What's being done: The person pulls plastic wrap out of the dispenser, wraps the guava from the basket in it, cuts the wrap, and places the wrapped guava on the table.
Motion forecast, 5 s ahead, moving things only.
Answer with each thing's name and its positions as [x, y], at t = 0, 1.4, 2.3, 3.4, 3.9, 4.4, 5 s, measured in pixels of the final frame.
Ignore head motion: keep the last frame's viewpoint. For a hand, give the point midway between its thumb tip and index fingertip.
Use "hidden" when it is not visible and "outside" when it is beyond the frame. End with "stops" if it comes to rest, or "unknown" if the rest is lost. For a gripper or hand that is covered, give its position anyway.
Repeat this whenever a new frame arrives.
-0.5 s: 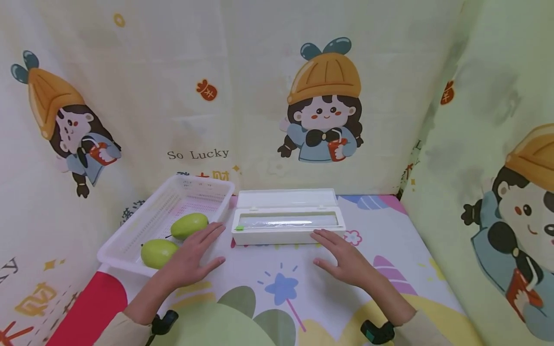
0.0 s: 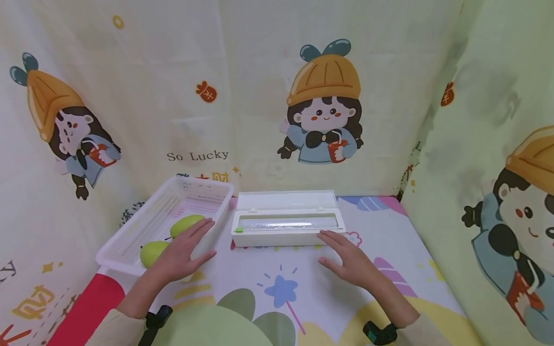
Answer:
left hand: [212, 240] [196, 230] [194, 226] stops
right hand: [319, 251] [321, 242] [325, 232] [335, 227] stops

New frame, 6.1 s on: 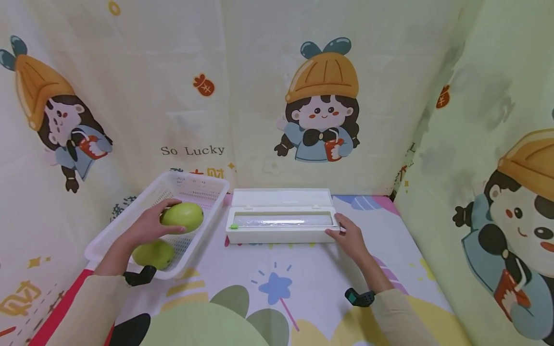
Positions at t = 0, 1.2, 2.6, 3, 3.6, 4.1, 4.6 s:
green guava: [183, 217] [228, 233] [271, 264] [273, 268] stops
left hand: [180, 216] [228, 235] [271, 265] [273, 270] [274, 269] [270, 252] [255, 229]

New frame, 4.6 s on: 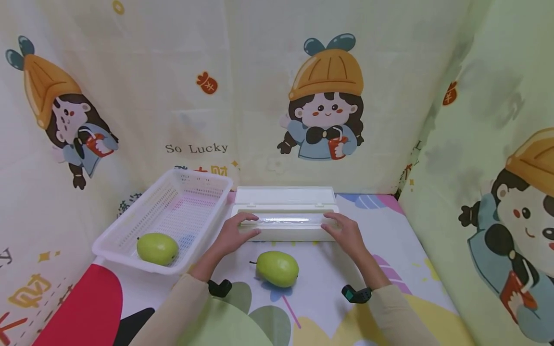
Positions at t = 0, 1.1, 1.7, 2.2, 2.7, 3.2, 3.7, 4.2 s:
left hand: [257, 227] [252, 216] [249, 217] [248, 213] stops

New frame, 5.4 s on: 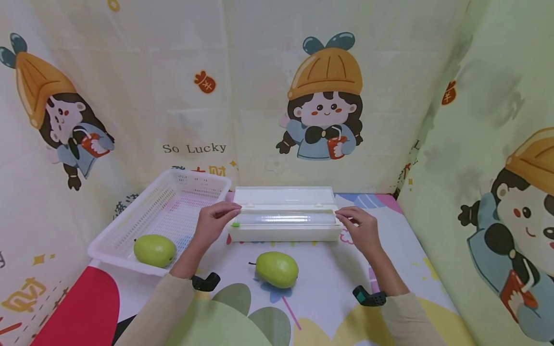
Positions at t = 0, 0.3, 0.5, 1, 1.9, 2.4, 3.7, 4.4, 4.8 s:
left hand: [237, 210] [237, 209] [236, 208] [232, 208] [232, 205] [226, 206] [221, 207] [214, 207] [211, 205]
right hand: [338, 216] [339, 216] [340, 216] [341, 212] [347, 212] [346, 210] [356, 214] [364, 216] [368, 216]

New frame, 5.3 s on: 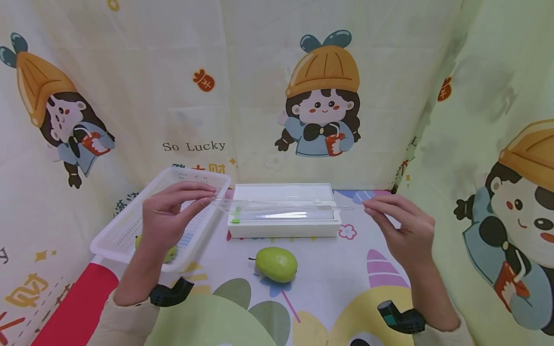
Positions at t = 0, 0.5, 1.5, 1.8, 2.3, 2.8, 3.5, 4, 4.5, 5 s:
clear plastic wrap: [288, 206] [288, 206] [287, 217] [287, 222] [286, 227] [284, 234] [281, 245] [280, 252] stops
left hand: [206, 198] [203, 200] [215, 209] [219, 215] [221, 226] [224, 241] [236, 256] [242, 267] [240, 271] [241, 267]
right hand: [371, 209] [373, 211] [361, 219] [357, 222] [351, 229] [344, 240] [324, 257] [316, 265] [310, 273] [304, 270]

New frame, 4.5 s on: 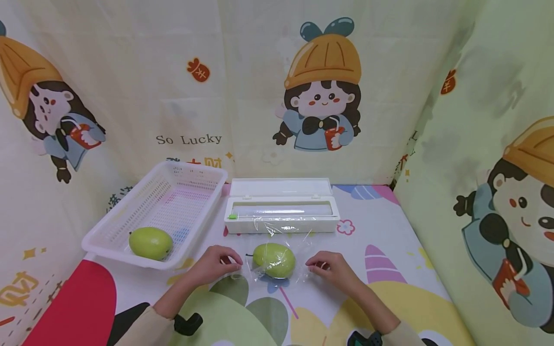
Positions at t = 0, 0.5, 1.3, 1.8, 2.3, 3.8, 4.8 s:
green guava: [274, 259] [274, 259] [275, 259] [276, 260] [275, 250] [268, 250] [280, 245]
clear plastic wrap: [277, 252] [276, 249] [277, 247] [278, 246] [278, 242] [276, 239] [281, 237]
left hand: [238, 269] [238, 264] [248, 251] [251, 249] [249, 239] [255, 245] [248, 233]
right hand: [308, 271] [303, 267] [298, 255] [297, 247] [301, 234] [282, 253] [288, 241]

